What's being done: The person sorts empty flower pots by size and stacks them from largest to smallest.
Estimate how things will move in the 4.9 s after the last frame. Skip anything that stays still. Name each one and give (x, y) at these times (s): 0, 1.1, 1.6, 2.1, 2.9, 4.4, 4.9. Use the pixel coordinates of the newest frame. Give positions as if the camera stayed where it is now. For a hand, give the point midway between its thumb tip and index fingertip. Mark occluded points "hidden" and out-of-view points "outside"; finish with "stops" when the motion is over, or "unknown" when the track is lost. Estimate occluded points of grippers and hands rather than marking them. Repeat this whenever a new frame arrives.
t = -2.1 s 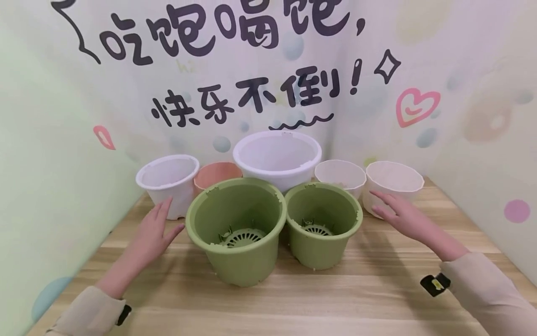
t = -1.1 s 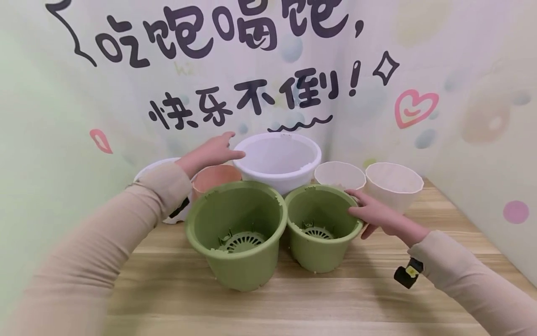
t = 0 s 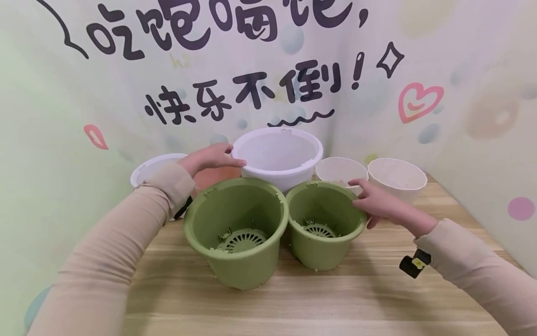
large green flower pot: (237, 232) (237, 232) (237, 232) (237, 232) (238, 232) (270, 157) (272, 98)
left hand: (240, 158) (242, 159) (240, 158) (239, 157) (239, 157) (212, 151) (238, 158)
right hand: (350, 194) (362, 198) (356, 201) (354, 200) (269, 216) (319, 123) (317, 77)

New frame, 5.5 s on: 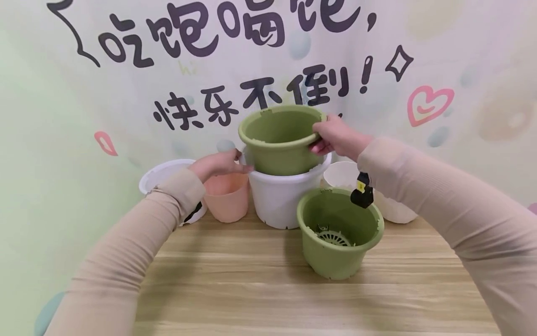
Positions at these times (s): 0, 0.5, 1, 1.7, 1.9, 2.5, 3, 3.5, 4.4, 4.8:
large green flower pot: (283, 141) (281, 152) stops
right hand: (314, 132) (312, 153) (319, 154) (318, 158) (317, 159) (318, 162) (316, 163) (343, 167) (360, 203) (361, 199)

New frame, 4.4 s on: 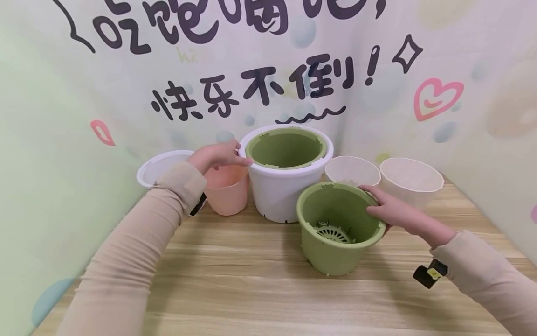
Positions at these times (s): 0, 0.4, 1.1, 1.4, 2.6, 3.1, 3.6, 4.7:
medium green flower pot: (340, 227) (341, 225) (338, 198) (323, 165) (285, 130) (283, 147) stops
right hand: (361, 199) (362, 195) (359, 156) (351, 123) (315, 116) (313, 140) stops

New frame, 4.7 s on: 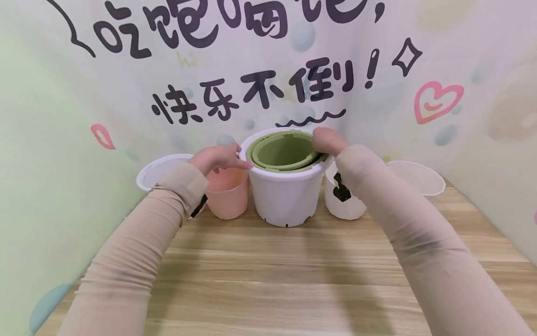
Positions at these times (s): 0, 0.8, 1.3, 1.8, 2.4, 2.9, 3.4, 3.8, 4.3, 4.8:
medium green flower pot: (284, 152) (288, 154) (297, 153) stops
small white rimmed flower pot: (158, 171) (158, 171) (158, 171) (158, 171) (158, 171) (179, 184) (170, 170) (162, 146) (199, 120) (245, 111)
left hand: (246, 158) (245, 158) (245, 159) (235, 152) (144, 180) (147, 179) (135, 165) (125, 139) (161, 109) (209, 101)
right hand: (317, 144) (314, 150) (323, 141) stops

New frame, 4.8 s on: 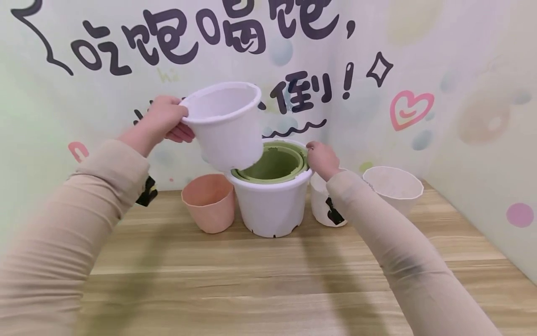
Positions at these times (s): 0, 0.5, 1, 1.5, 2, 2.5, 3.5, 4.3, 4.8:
small white rimmed flower pot: (225, 125) (261, 137) (267, 148) (269, 158) (263, 166) stops
larger cream faceted flower pot: (394, 188) (394, 188) (394, 188) (394, 188) (394, 188) (394, 188) (394, 188) (391, 194) (396, 155)
left hand: (190, 116) (227, 128) (236, 145) (240, 162) (224, 149) (229, 155) stops
right hand: (308, 148) (307, 148) (308, 148) (308, 148) (308, 148) (308, 149) (407, 175) (414, 179) (421, 137)

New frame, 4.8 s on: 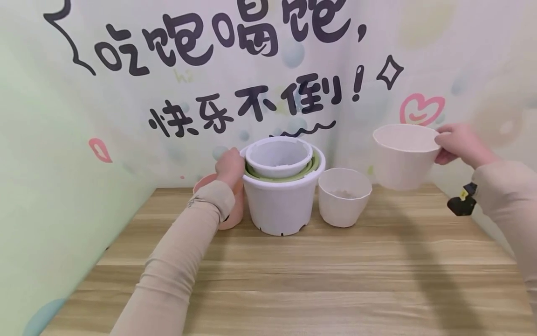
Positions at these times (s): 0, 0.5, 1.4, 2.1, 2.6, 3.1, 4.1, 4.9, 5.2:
larger cream faceted flower pot: (405, 156) (355, 126) (281, 134) (277, 152) stops
smaller cream faceted flower pot: (344, 197) (344, 197) (344, 197) (344, 197) (344, 197) (344, 197) (342, 197) (354, 176) (354, 156)
right hand: (430, 140) (384, 107) (310, 114) (304, 151) (300, 150) (354, 164) (360, 178) (380, 157) (382, 135)

